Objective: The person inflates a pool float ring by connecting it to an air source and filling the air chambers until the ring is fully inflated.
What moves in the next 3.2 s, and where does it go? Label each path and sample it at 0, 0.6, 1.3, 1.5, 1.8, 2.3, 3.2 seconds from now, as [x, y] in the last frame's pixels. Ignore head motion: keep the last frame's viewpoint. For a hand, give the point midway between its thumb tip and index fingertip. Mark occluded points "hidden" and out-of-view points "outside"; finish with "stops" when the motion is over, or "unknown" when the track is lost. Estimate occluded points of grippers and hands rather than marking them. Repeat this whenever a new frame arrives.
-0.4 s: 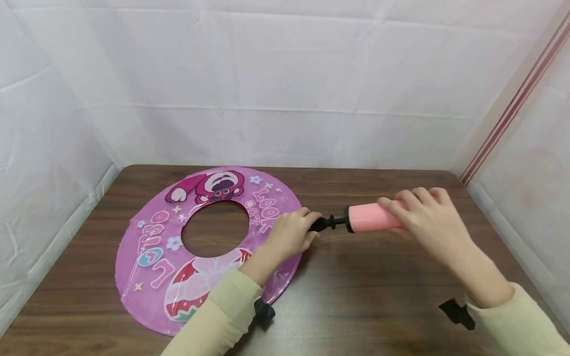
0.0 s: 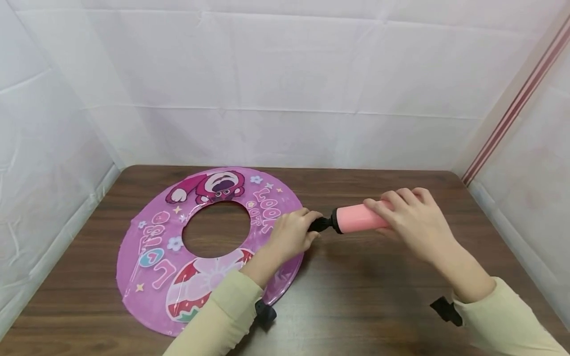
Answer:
pink and black hand air pump: [360, 218] [427, 215] [371, 218] [392, 217] [420, 217] [358, 218] [383, 218]
right hand: [364, 212] [431, 213] [371, 213] [398, 214] [423, 216] [361, 212] [384, 214]

